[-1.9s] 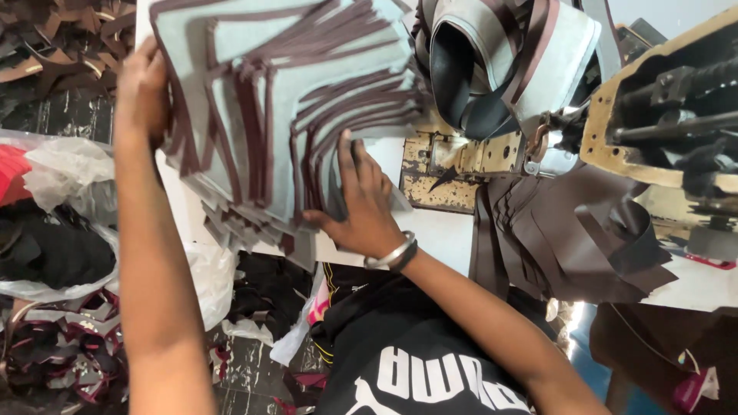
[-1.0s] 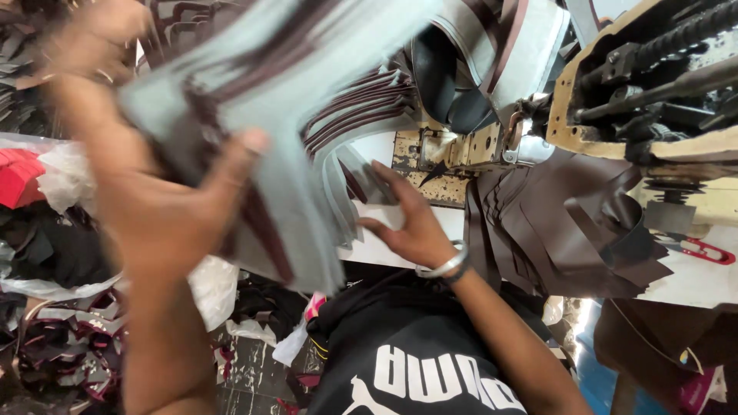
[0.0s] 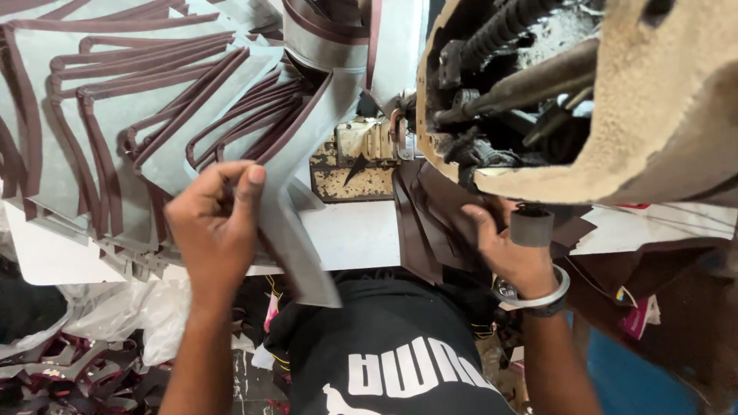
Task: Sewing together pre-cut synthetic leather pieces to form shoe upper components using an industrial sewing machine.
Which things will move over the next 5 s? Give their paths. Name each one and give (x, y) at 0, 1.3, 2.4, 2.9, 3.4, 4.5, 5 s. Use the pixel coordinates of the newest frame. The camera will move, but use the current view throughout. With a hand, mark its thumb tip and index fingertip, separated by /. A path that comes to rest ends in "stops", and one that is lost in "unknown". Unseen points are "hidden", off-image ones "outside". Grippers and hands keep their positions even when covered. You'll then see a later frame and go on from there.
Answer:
grey maroon-edged piece: (274, 184) (369, 241) (375, 169) (386, 150) (372, 105) (366, 69) (366, 69)
grey maroon-edged piece: hidden hidden hidden hidden hidden (269, 182) (325, 176)
brown synthetic leather piece: (473, 213) (412, 238) (412, 265) (420, 212) hidden hidden hidden
brown synthetic leather piece: hidden hidden hidden hidden hidden (490, 196) (398, 206)
left hand: (260, 169)/(256, 171) (368, 218)/(368, 186) (378, 165)/(379, 140) (377, 159)/(375, 133) (369, 201)/(379, 178) (289, 195)/(284, 171) (312, 195)/(306, 190)
right hand: (476, 207)/(482, 199) (395, 295)/(395, 286) (416, 231)/(411, 214) (442, 188)/(429, 156) (391, 223)/(391, 214) (495, 203)/(508, 203) (402, 217)/(403, 211)

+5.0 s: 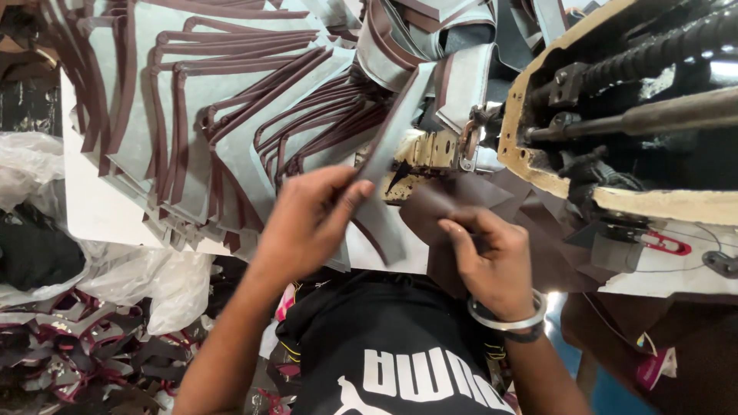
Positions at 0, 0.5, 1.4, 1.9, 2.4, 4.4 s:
grey maroon-edged piece: (378, 173) (435, 216) (435, 222) (454, 153) (476, 125) (462, 60)
brown synthetic leather piece: (444, 213) (448, 243) (412, 310) (451, 262) hidden hidden
left hand: (364, 189)/(357, 183) (423, 206)/(429, 199) (440, 164)/(448, 144) (437, 176)/(437, 149) (454, 144)/(447, 106) unknown
right hand: (447, 224)/(447, 219) (439, 279)/(435, 272) (426, 297)/(423, 284) (466, 235)/(464, 215) (482, 199)/(483, 173) (498, 230)/(518, 225)

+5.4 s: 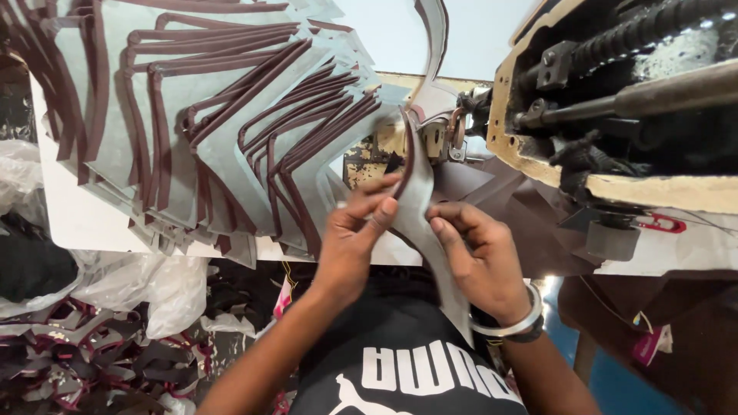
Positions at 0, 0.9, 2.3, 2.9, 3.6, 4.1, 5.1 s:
grey maroon-edged piece: (417, 219) (428, 243) (420, 206) (441, 144) (440, 118) (442, 71) (438, 101)
brown synthetic leather piece: (455, 196) (442, 302) (414, 287) hidden hidden hidden hidden
left hand: (390, 206)/(402, 191) (417, 271)/(422, 248) (438, 136)/(439, 97) (436, 180)/(436, 155) (417, 191)/(431, 164) (448, 116)/(443, 73) (315, 169)/(307, 168)
right hand: (436, 226)/(429, 216) (448, 276)/(443, 270) (436, 271)/(435, 256) (480, 195)/(469, 169) (437, 211)/(433, 209) (477, 199)/(474, 193) (450, 226)/(453, 221)

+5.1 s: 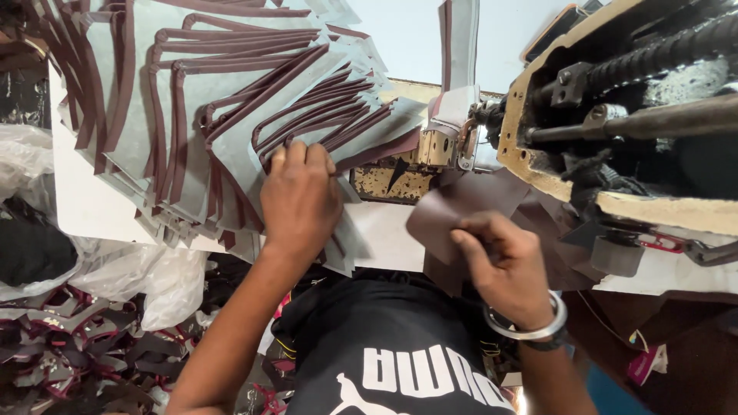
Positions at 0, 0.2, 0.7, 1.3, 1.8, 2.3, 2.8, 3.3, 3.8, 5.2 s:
grey maroon-edged piece: (337, 179) (376, 193) (437, 222) (432, 244) (439, 206) (459, 142) (461, 131) (467, 75) (450, 30) (438, 7)
brown synthetic leather piece: (450, 219) (425, 210) (453, 245) (412, 320) (419, 284) hidden hidden hidden hidden hidden
brown synthetic leather piece: hidden hidden hidden hidden hidden hidden hidden hidden (512, 220) (436, 288)
left hand: (330, 170)/(322, 169) (379, 196)/(373, 194) (428, 212)/(436, 205) (446, 187)/(453, 165) (453, 131)/(454, 99) (449, 186)/(451, 164) (441, 160)/(434, 105) (446, 171)/(455, 128) (453, 110)/(435, 64) (423, 214)/(432, 210)
right hand: (460, 232)/(464, 227) (438, 226)/(437, 219) (442, 283)/(440, 272) (425, 314)/(428, 302) (447, 275)/(441, 259) (482, 209)/(479, 189) (460, 207)/(468, 198) (461, 203)/(453, 199) (501, 233)/(524, 218) (449, 274)/(445, 264)

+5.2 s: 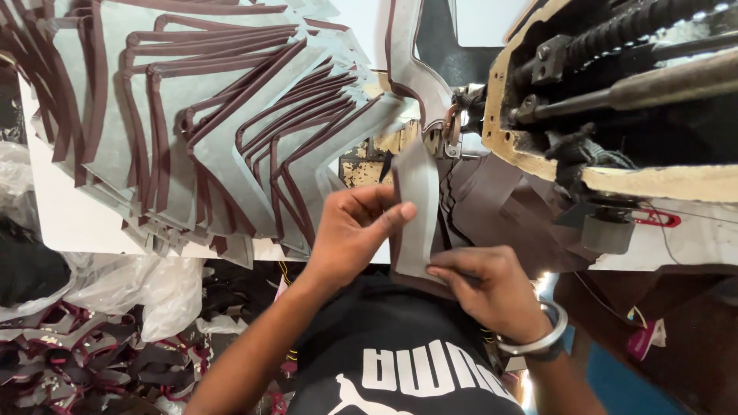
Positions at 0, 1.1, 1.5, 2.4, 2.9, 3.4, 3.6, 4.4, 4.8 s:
grey maroon-edged piece: (416, 219) (410, 216) (426, 162) (434, 115) (435, 80) (420, 73) stops
grey maroon-edged piece: hidden hidden hidden hidden hidden hidden hidden (436, 214) (420, 217)
brown synthetic leather piece: (424, 284) (391, 293) (430, 252) hidden hidden hidden hidden hidden hidden
brown synthetic leather piece: hidden hidden hidden hidden hidden (502, 213) (508, 213) (455, 227) (443, 233)
left hand: (406, 211)/(415, 206) (428, 145)/(433, 124) (426, 155)/(428, 135) (408, 178)/(419, 148) (434, 147)/(441, 102) (405, 117)/(390, 79) (286, 134)/(267, 112) (417, 231)/(427, 205) (414, 211)/(422, 188)
right hand: (437, 269)/(432, 259) (421, 284)/(413, 271) (452, 230)/(443, 210) (429, 213)/(435, 205) (452, 201)/(444, 196) (493, 226)/(511, 220) (512, 221)/(518, 220) (447, 240)/(445, 228) (456, 278)/(441, 254)

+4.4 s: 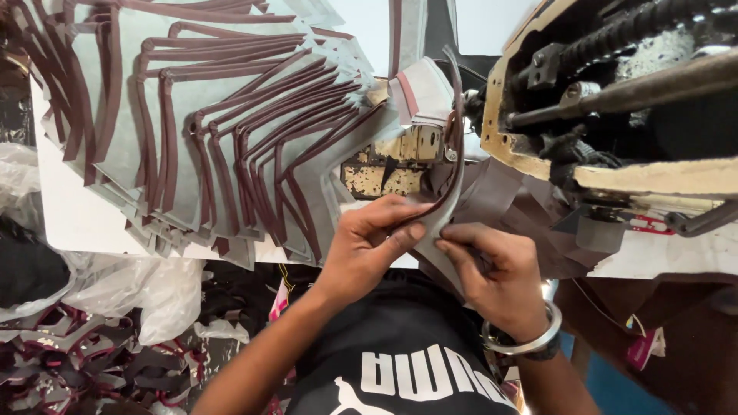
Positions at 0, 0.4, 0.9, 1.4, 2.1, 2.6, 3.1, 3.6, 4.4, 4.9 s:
grey maroon-edged piece: (438, 219) (423, 221) (415, 235) (421, 191) (448, 133) (442, 97) (439, 27) (415, 64) stops
grey maroon-edged piece: hidden hidden hidden hidden hidden hidden hidden (326, 164) (393, 210) (421, 220)
brown synthetic leather piece: (455, 231) (444, 236) (383, 280) (414, 273) hidden hidden hidden hidden hidden hidden
brown synthetic leather piece: hidden hidden hidden hidden hidden hidden hidden (508, 217) (435, 192) (442, 232)
left hand: (418, 234)/(429, 209) (415, 214)/(424, 192) (427, 182)/(434, 167) (432, 139)/(423, 93) (438, 142)/(427, 103) (414, 192)/(427, 162) (446, 122)/(442, 75) (370, 189)/(357, 180) (369, 182)/(376, 176) (415, 210)/(423, 200)
right hand: (448, 244)/(446, 232) (456, 282)/(442, 258) (419, 310)/(417, 298) (444, 259)/(438, 242) (478, 189)/(475, 163) (431, 211)/(428, 209) (481, 223)/(493, 208) (512, 224)/(521, 223) (423, 219)/(418, 206) (433, 279)/(431, 266)

